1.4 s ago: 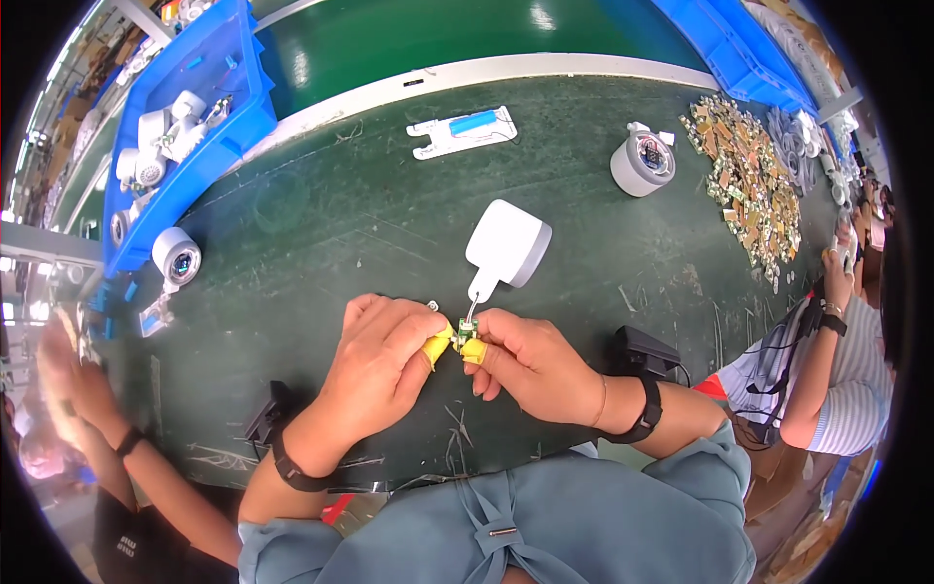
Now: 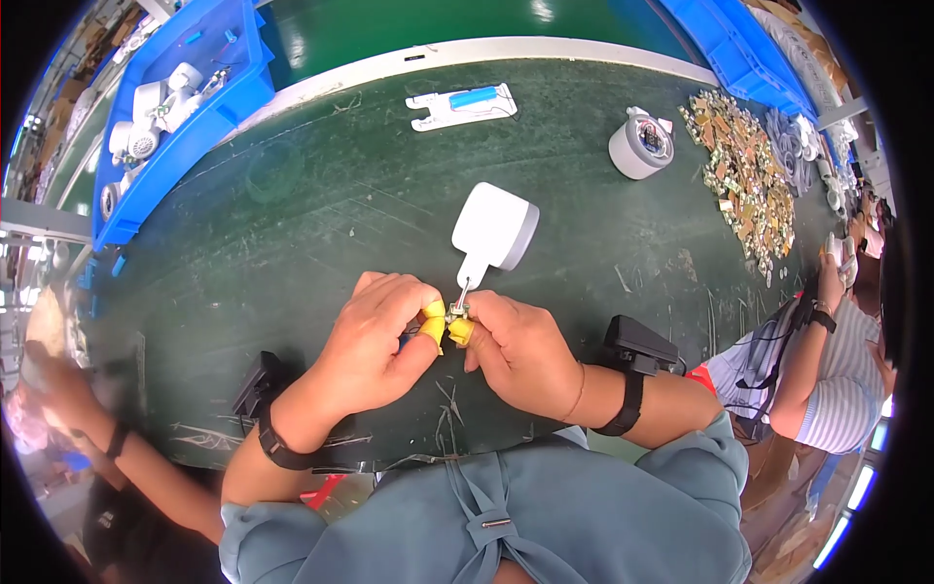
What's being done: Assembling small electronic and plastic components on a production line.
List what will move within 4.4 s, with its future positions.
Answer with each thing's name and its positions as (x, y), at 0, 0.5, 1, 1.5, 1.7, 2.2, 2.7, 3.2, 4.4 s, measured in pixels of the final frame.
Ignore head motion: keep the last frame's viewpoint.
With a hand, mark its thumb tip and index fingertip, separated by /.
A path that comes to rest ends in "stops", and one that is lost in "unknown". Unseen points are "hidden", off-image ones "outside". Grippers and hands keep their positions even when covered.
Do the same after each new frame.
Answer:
white fan head with wired circuit board: (492, 231) (489, 229) (470, 240) (459, 240) (457, 240) (432, 248) (469, 243) (473, 238) (493, 212)
white handle shell with blue battery: hidden (413, 373) (413, 373) (413, 373) (413, 373) (413, 373) (413, 373) (413, 373) (374, 303)
left hand: (423, 332)/(437, 311) (412, 325)/(428, 304) (401, 341)/(421, 320) (394, 342)/(413, 324) (391, 338)/(410, 321) (334, 308)/(353, 287) (391, 336)/(411, 314) (405, 346)/(422, 326) (377, 326)/(356, 275)
right hand: (472, 327)/(458, 316) (464, 326)/(453, 316) (457, 335)/(436, 342) (443, 338)/(432, 346) (440, 337)/(431, 346) (447, 342)/(433, 360) (444, 349)/(439, 343) (450, 343)/(455, 348) (468, 318)/(466, 334)

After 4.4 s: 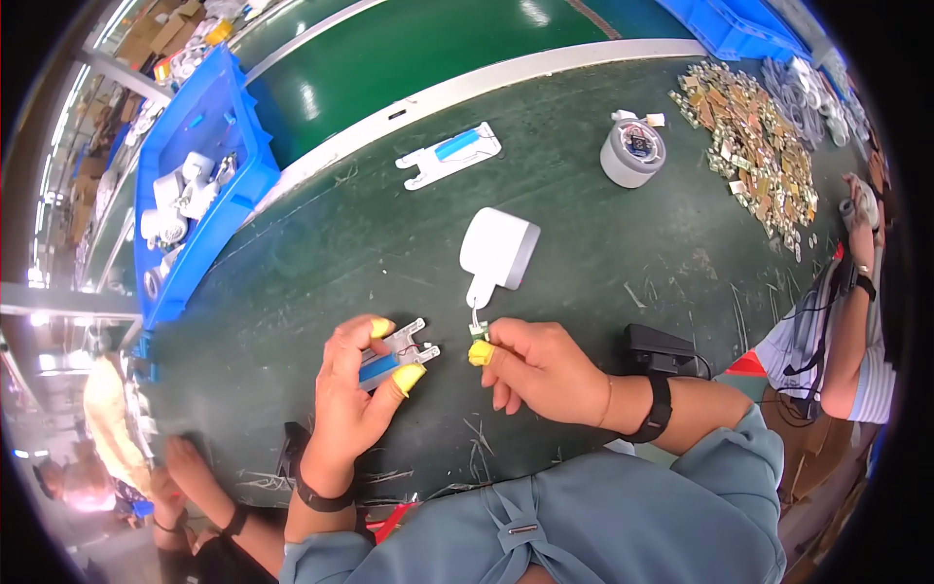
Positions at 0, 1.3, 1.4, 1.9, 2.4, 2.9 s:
white handle shell with blue battery: (391, 361) (388, 385) (387, 386) (411, 349) (456, 418) hidden
left hand: (407, 373)/(381, 332) (403, 398)/(372, 351) (403, 397)/(372, 351) (411, 373)/(398, 332) (423, 399)/(432, 375) (424, 411)/(426, 368)
right hand: (487, 357)/(488, 371) (487, 360)/(486, 369) (487, 360)/(486, 369) (480, 358)/(493, 365) (470, 411)/(466, 368) (439, 417)/(437, 378)

